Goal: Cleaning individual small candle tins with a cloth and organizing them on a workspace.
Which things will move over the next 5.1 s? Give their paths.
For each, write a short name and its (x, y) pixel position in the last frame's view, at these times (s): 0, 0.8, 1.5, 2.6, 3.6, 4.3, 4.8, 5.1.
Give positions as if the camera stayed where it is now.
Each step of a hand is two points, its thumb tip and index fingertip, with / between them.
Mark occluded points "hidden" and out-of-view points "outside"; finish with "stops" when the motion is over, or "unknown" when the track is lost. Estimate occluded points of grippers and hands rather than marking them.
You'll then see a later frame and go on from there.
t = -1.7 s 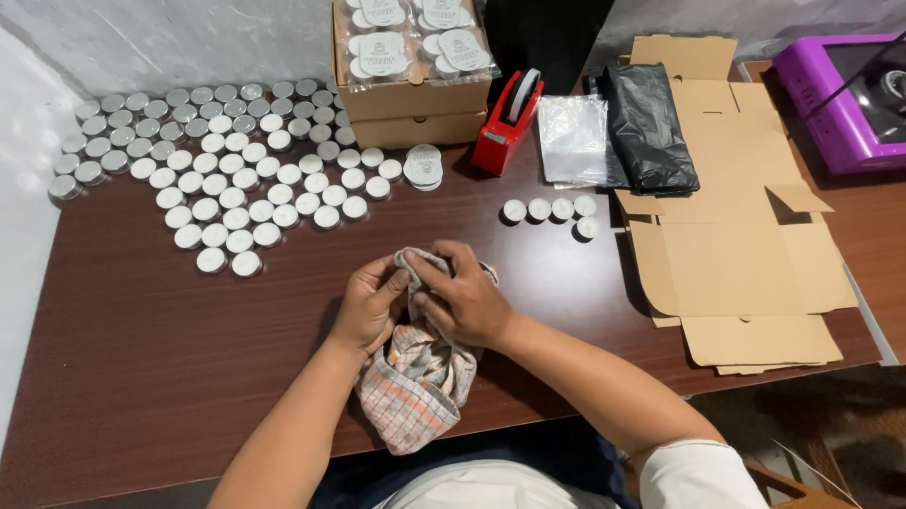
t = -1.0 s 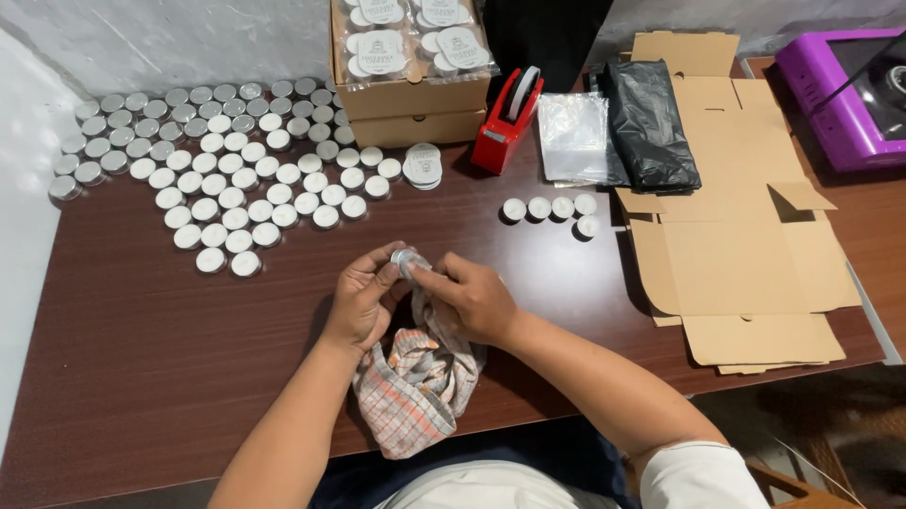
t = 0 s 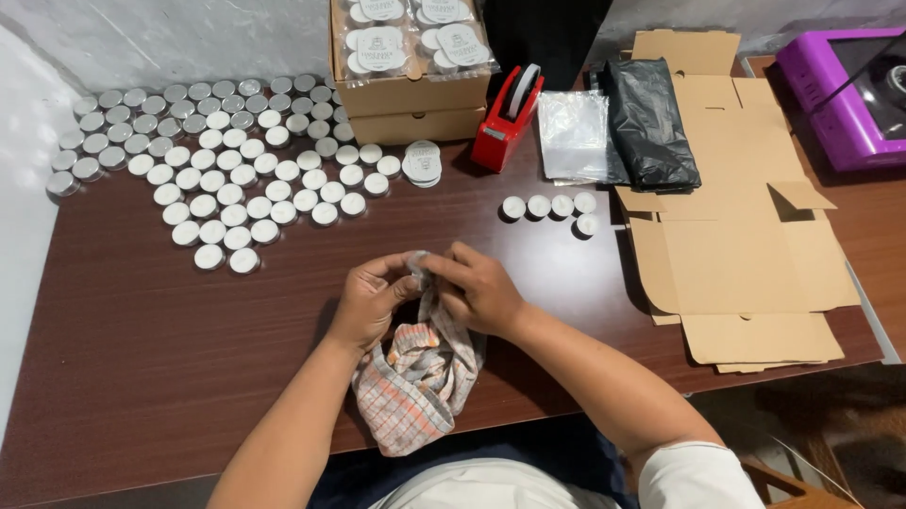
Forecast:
small candle tin: (416, 263) (391, 255) (389, 251) (400, 257) (403, 257) (457, 260) (553, 232) (562, 231)
left hand: (419, 275)/(418, 250) (385, 258)/(384, 238) (383, 254)/(381, 241) (394, 259)/(395, 237) (400, 262)/(396, 237) (447, 300)/(421, 245) (446, 303)/(439, 265) (445, 301)/(440, 266)
right hand: (442, 279)/(422, 261) (428, 292)/(401, 267) (424, 293)/(395, 269) (430, 291)/(408, 259) (421, 306)/(413, 292) (456, 277)/(448, 240) (554, 250)/(558, 223) (560, 248)/(566, 228)

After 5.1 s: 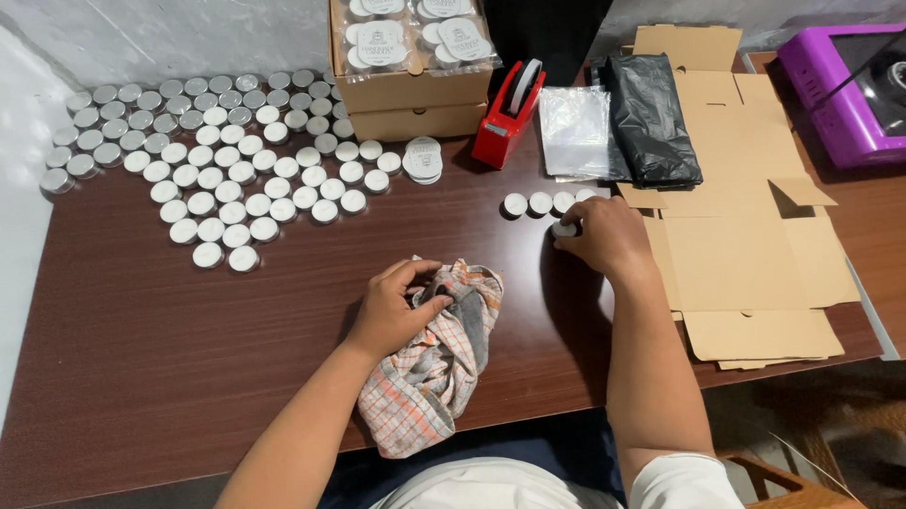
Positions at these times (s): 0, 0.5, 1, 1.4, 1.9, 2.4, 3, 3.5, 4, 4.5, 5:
plaid cloth: (429, 363) (429, 364) (420, 362) (421, 360) (422, 364) (418, 368) (412, 374) stops
small candle tin: (324, 209) (324, 209) (324, 209) (334, 234) (366, 241) (421, 271) (401, 254) (400, 255) (401, 258) (412, 263) (407, 264)
left hand: (447, 300)/(441, 265) (443, 298)/(440, 264) (393, 265)/(395, 247) (350, 245)/(335, 220) (378, 248)/(364, 221) (427, 276)/(423, 251) (398, 256)/(401, 238) (402, 255)/(402, 235) (409, 257)/(408, 239) (425, 270)/(415, 239) (418, 270)/(403, 234)
right hand: (561, 246)/(567, 226) (561, 239)/(564, 222) (443, 280)/(442, 273) (446, 275)/(451, 272) (452, 280)/(456, 268) (437, 274)/(428, 257) (413, 336)/(399, 269) (407, 332)/(400, 253) (405, 335)/(400, 253) (419, 314)/(408, 252) (414, 310)/(406, 247)

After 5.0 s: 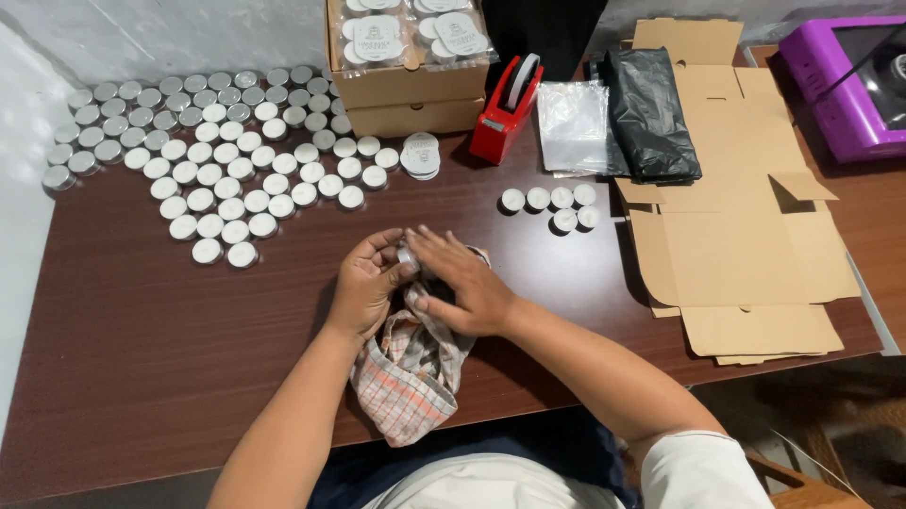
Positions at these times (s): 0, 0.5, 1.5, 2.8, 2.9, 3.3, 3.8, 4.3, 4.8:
left hand: (417, 265)/(403, 229) (399, 255)/(395, 236) (408, 254)/(402, 232) (422, 258)/(417, 245) (418, 256)/(415, 241) (444, 279)/(437, 264) (409, 258)/(410, 237) (401, 254)/(407, 233) (404, 251)/(408, 231)
right hand: (413, 305)/(404, 242) (411, 306)/(404, 234) (407, 313)/(406, 233) (408, 341)/(406, 235) (410, 326)/(411, 228) (423, 317)/(422, 211) (425, 315)/(420, 220) (446, 242)/(433, 239) (431, 268)/(420, 240)

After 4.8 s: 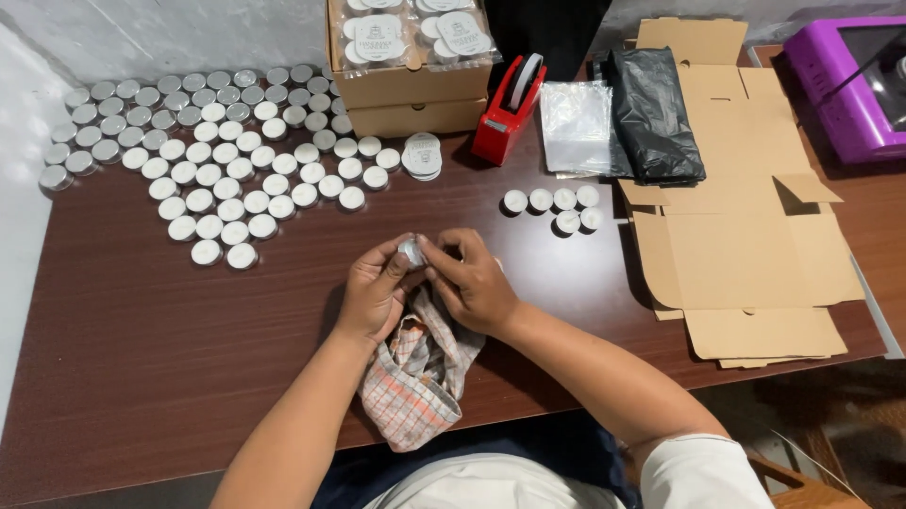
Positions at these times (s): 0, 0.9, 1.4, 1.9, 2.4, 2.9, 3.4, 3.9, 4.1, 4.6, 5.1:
left hand: (405, 253)/(409, 232) (408, 248)/(414, 236) (411, 255)/(417, 246) (403, 249)/(412, 244) (399, 247)/(408, 236) (395, 243)/(406, 235) (413, 248)/(421, 243) (426, 260)/(428, 251) (414, 248)/(418, 235) (390, 241)/(404, 231) (406, 249)/(410, 239)
right hand: (432, 269)/(421, 242) (428, 281)/(413, 248) (424, 290)/(415, 237) (425, 290)/(416, 236) (421, 306)/(410, 249) (414, 322)/(407, 252) (412, 314)/(409, 243) (419, 300)/(420, 228) (416, 302)/(417, 231) (417, 313)/(412, 243) (409, 325)/(407, 246)

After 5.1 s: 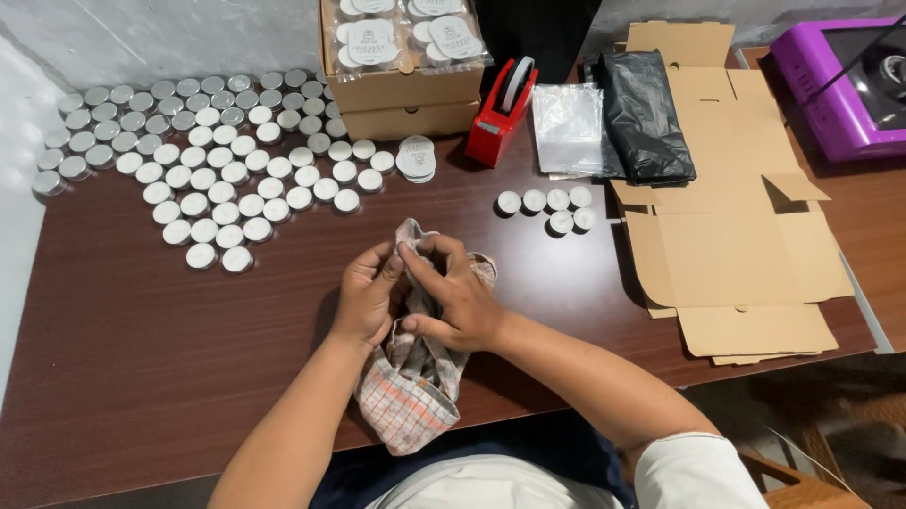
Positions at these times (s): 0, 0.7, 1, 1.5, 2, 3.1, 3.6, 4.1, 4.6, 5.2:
plaid cloth: (413, 368) (414, 367) (414, 368) (412, 368) (414, 368) (422, 353) (426, 349) stops
small candle tin: (399, 255) (408, 260) (406, 261) hidden hidden (464, 249) (530, 229) stops
left hand: (400, 251)/(404, 242) (406, 253)/(411, 253) (409, 248)/(416, 252) (395, 240)/(405, 238) (414, 256)/(416, 248) (445, 282)/(428, 250) (444, 287)/(429, 254) (430, 280)/(431, 257) (270, 264)/(242, 248) (271, 272)/(242, 267)
right hand: (403, 326)/(401, 248) (408, 309)/(404, 230) (404, 318)/(402, 234) (401, 340)/(397, 245) (403, 343)/(401, 240) (465, 271)/(464, 234) (531, 244)/(536, 227) (440, 282)/(442, 244) (439, 282)/(440, 274) (438, 285)/(440, 273)

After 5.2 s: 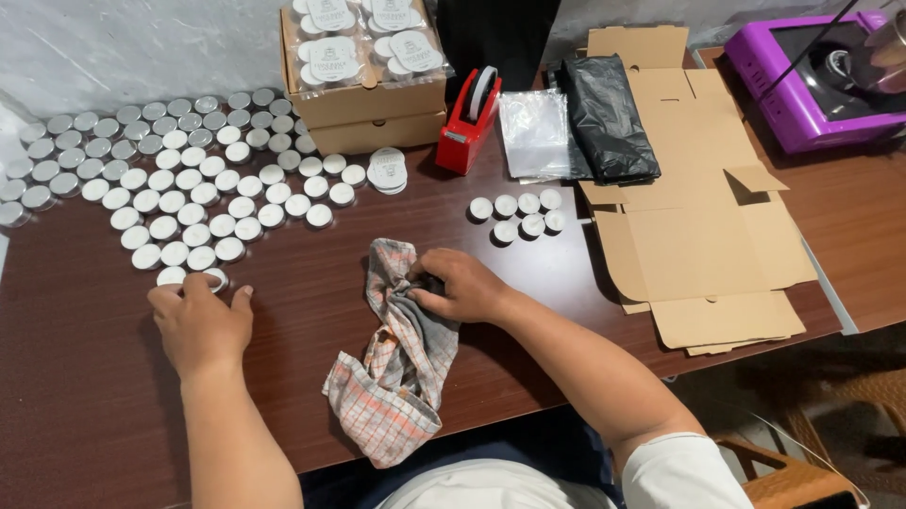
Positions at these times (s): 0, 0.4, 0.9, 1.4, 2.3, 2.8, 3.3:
plaid cloth: (399, 353) (399, 355) (400, 358) (394, 367) stops
small candle tin: (215, 280) (221, 285) (236, 258) (375, 279) (380, 272) stops
left hand: (245, 290)/(214, 287) (251, 280)/(220, 288) (258, 266)/(221, 244) (378, 284)/(381, 261) (390, 279)/(389, 258) stops
right hand: (412, 293)/(415, 281) (422, 284)/(415, 273) (419, 271)/(423, 264) (404, 280)/(403, 229) (401, 274)/(390, 260) stops

